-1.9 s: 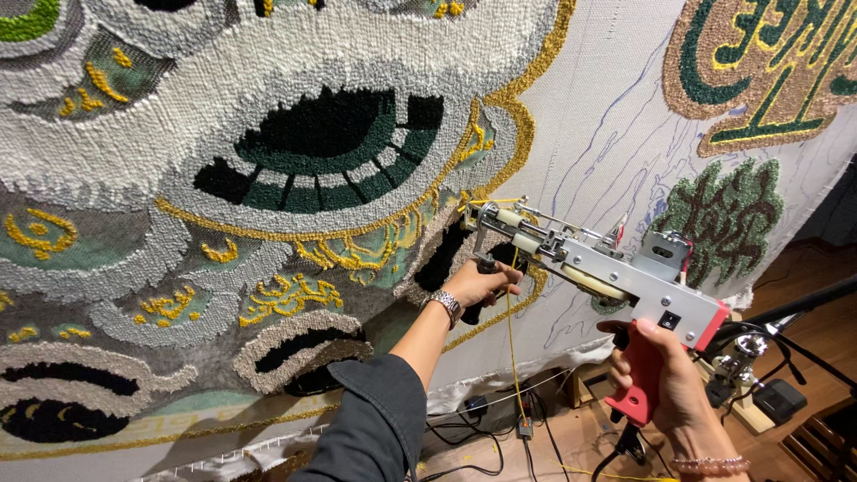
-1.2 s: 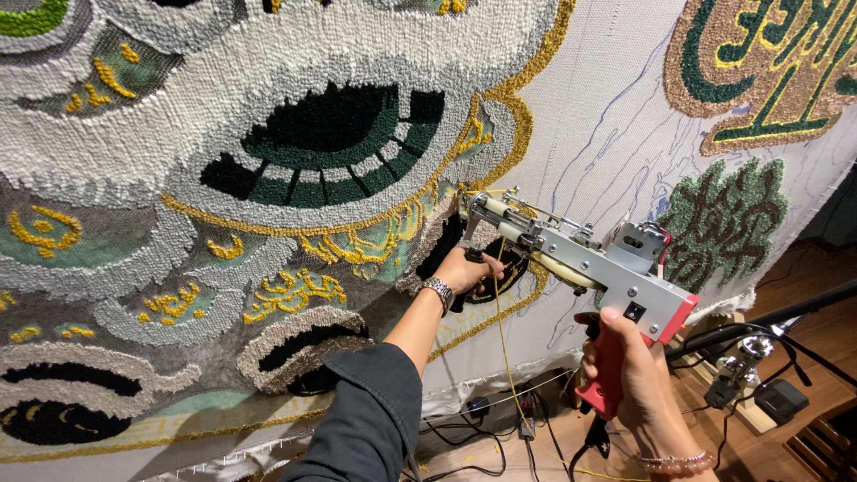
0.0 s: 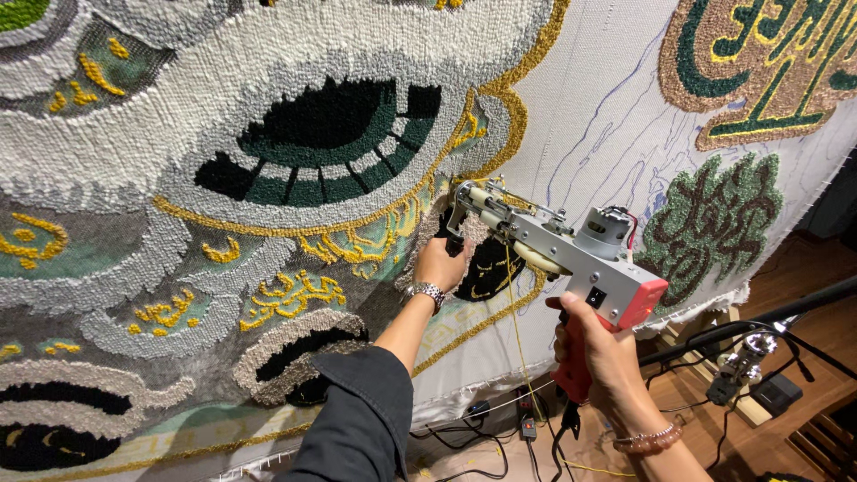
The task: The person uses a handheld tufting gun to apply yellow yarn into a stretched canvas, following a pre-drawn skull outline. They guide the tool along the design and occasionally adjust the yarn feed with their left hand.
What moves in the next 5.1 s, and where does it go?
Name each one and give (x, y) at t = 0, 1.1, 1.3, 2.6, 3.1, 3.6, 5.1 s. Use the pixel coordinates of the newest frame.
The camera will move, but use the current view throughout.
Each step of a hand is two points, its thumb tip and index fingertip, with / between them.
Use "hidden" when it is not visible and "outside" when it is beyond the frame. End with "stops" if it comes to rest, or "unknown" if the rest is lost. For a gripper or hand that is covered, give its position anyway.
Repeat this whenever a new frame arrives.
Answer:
silver and red tufting gun: (568, 254) (552, 256) (552, 258) (650, 289) (662, 306) (660, 309) (625, 284)
left hand: (472, 240)/(461, 253) (466, 237)/(462, 250) (466, 237)/(462, 249) (552, 270)/(544, 272) (472, 206)/(461, 201) (471, 205)/(468, 207) (519, 292)/(516, 296)
right hand: (566, 297)/(554, 306) (544, 305)/(554, 333) (543, 305)/(555, 340) (679, 354)/(642, 337) (689, 371)/(658, 365) (686, 376)/(650, 364) (663, 337)/(632, 346)

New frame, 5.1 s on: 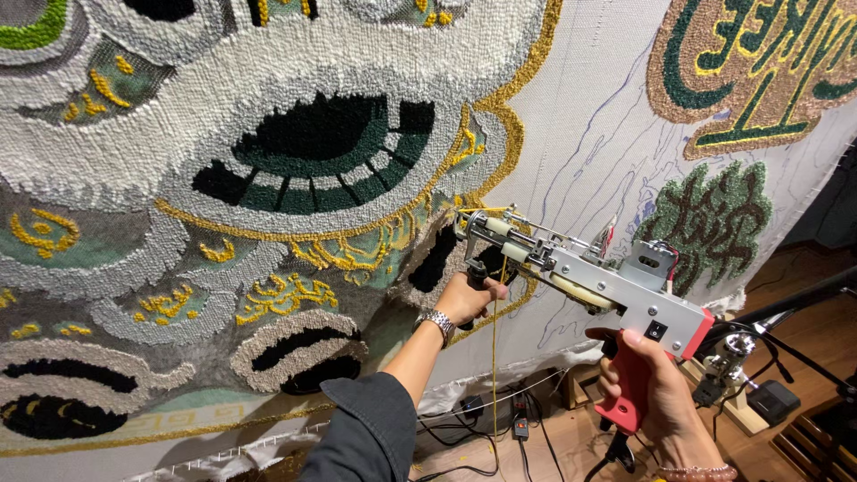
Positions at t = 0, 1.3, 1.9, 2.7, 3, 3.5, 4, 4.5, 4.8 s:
silver and red tufting gun: (600, 284) (597, 278) (592, 272) (538, 250) (529, 249) (516, 253) (512, 258) stops
left hand: (503, 291)/(500, 295) (503, 282)/(501, 289) (503, 277)/(499, 284) (473, 248)/(464, 259) (467, 245)/(462, 251) (449, 245)/(455, 241) (444, 240)/(467, 239) (437, 236)/(463, 238) (438, 233)/(460, 238)
right hand: (630, 334)/(604, 343) (630, 329)/(594, 332) (621, 318)/(587, 325) (548, 298)/(558, 314) (533, 299)/(547, 281) (521, 303)/(534, 273) (523, 309)/(539, 295) (536, 317)/(547, 297) (540, 320)/(546, 292)

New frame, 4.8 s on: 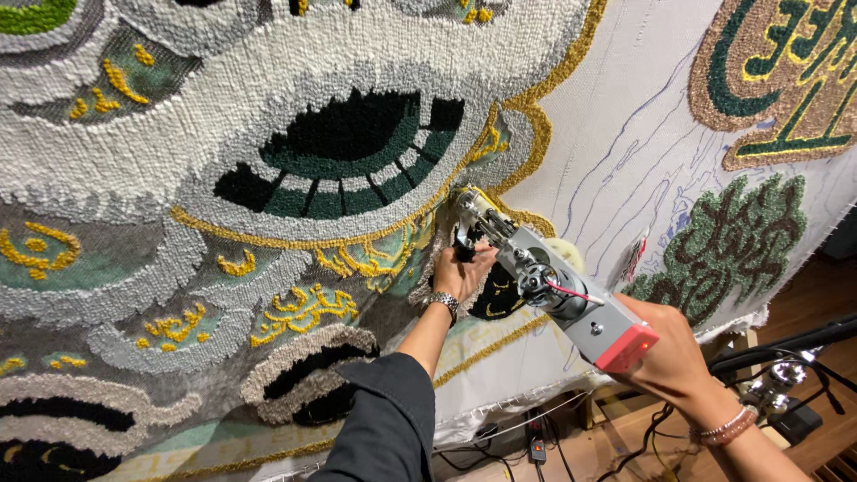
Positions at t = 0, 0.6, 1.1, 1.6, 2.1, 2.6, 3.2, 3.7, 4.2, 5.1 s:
silver and red tufting gun: (549, 277) (570, 268) (677, 285) (701, 300) (714, 291) (553, 238) (483, 325) (486, 325) (605, 313) (615, 287)
yellow yarn strand: (522, 368) (522, 368) (522, 368) (522, 368) (522, 368) (600, 404) (774, 179) outside stops
left hand: (464, 244)/(485, 249) (480, 248)/(493, 243) (568, 296)/(570, 278) (587, 314)/(588, 314) (584, 315)/(592, 312) (459, 281)/(466, 276) (411, 337)/(420, 352) (404, 340)/(404, 346) (492, 329)/(501, 321) outside
right hand: (597, 347)/(603, 316) (592, 341)/(602, 327) (722, 345)/(688, 331) (769, 357)/(710, 366) outside/(748, 341) (740, 481)/(754, 479) (743, 88)/(669, 101) (626, 403)/(568, 364) (646, 369)/(632, 380) (650, 327)/(656, 343)

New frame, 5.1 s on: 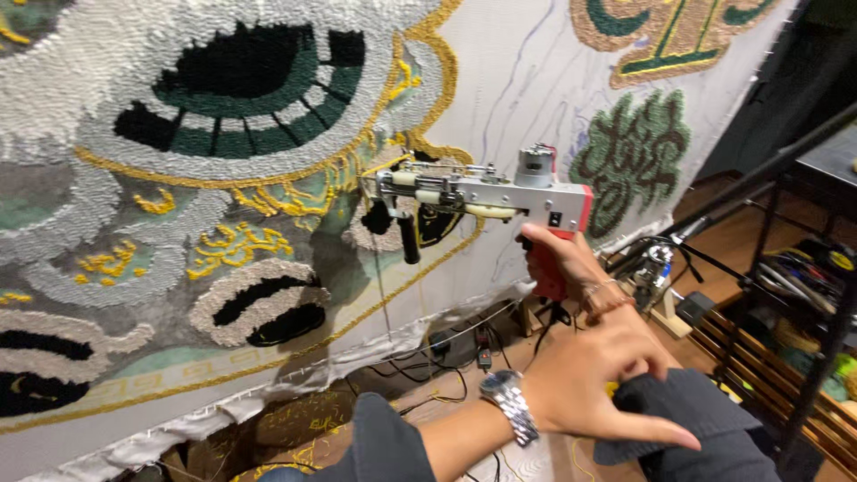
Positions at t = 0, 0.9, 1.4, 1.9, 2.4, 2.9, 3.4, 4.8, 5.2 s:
silver and red tufting gun: (501, 198) (490, 209) (494, 208) (503, 216) (496, 197) (490, 197) (503, 197) (552, 203) (538, 195)
left hand: (667, 426)/(636, 382) (571, 275)/(563, 292) (559, 338)/(545, 329) (433, 234)/(428, 249) (435, 235)/(433, 236) (430, 236)/(427, 243) (438, 239)/(440, 245) (426, 205)/(413, 184) (373, 149)/(376, 125)
right hand: (528, 228)/(538, 243) (524, 246)/(523, 246) (521, 241)/(525, 251) (544, 246)/(538, 262) (395, 356)/(411, 310) (416, 286)/(416, 301) (417, 274)/(431, 270) (567, 250)/(570, 256) (550, 244)/(556, 251)

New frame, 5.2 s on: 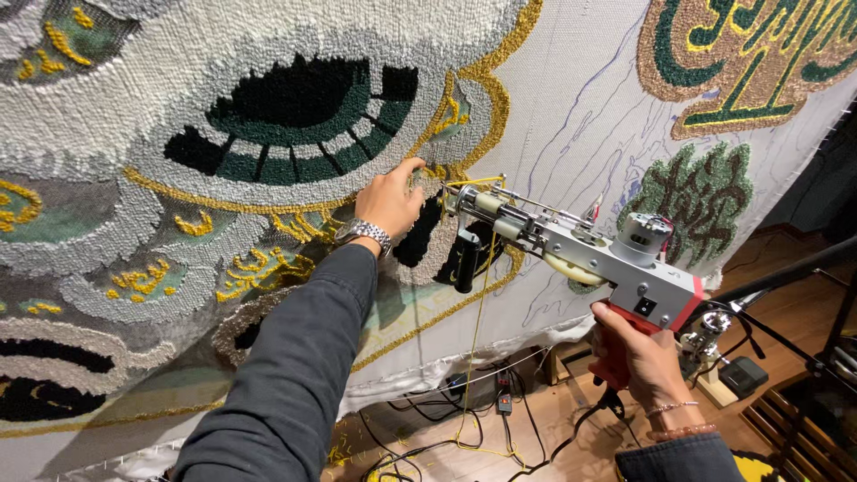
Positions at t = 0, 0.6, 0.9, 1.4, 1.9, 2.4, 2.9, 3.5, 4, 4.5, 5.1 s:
silver and red tufting gun: (589, 254) (574, 246) (586, 252) (594, 256) (588, 253) (582, 247) (565, 236) (518, 217) (511, 223) stops
left hand: (417, 188)/(421, 164) (419, 200)/(420, 168) (475, 259)/(448, 234) (492, 262)/(490, 266) (479, 267)/(486, 270) (478, 269)/(473, 273) (478, 253)/(471, 254) (437, 230)/(434, 232) (436, 221)/(434, 223) (425, 213)/(443, 210) (432, 222)/(438, 213)
right hand: (600, 310)/(605, 317) (584, 299)/(591, 303) (597, 304)/(603, 309) (607, 310)/(612, 311) (596, 305)/(607, 308) (589, 298)/(599, 301) (575, 291)/(585, 304) (523, 273)/(539, 277) (514, 270)/(521, 252) (526, 273)/(538, 260) (524, 275)/(530, 257)

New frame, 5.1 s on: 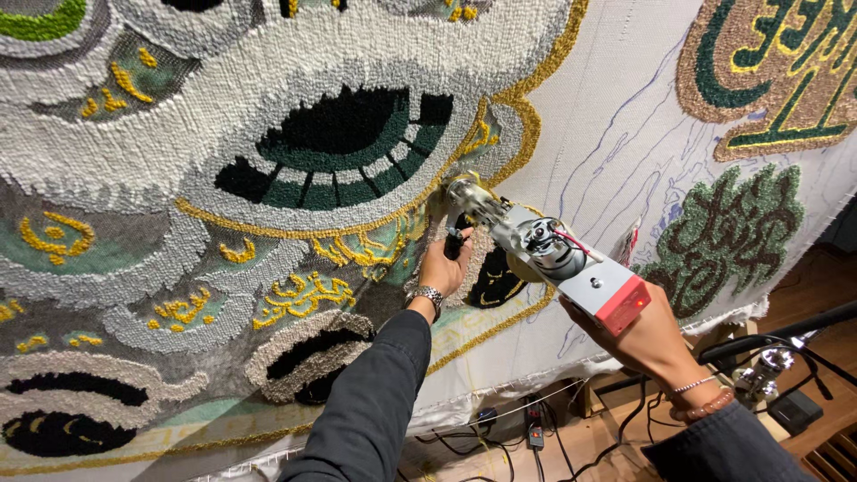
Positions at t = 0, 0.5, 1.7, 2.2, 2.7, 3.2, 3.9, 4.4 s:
silver and red tufting gun: (546, 252) (608, 254) (651, 291) (642, 290) (632, 290) (618, 283) (562, 261) (557, 258)
left hand: (465, 244)/(471, 235) (518, 260)/(516, 255) (471, 209)/(459, 214) (482, 252)/(478, 244) (526, 286)/(527, 285) (517, 286)/(511, 290) (492, 254)/(484, 253) (484, 245)/(484, 240)
right hand: (570, 305)/(576, 286) (642, 321)/(638, 306) (676, 356)/(668, 364) (666, 360)/(662, 364) (654, 355)/(650, 360) (639, 345)/(636, 345) (566, 324)/(569, 330) (560, 318)/(568, 332)

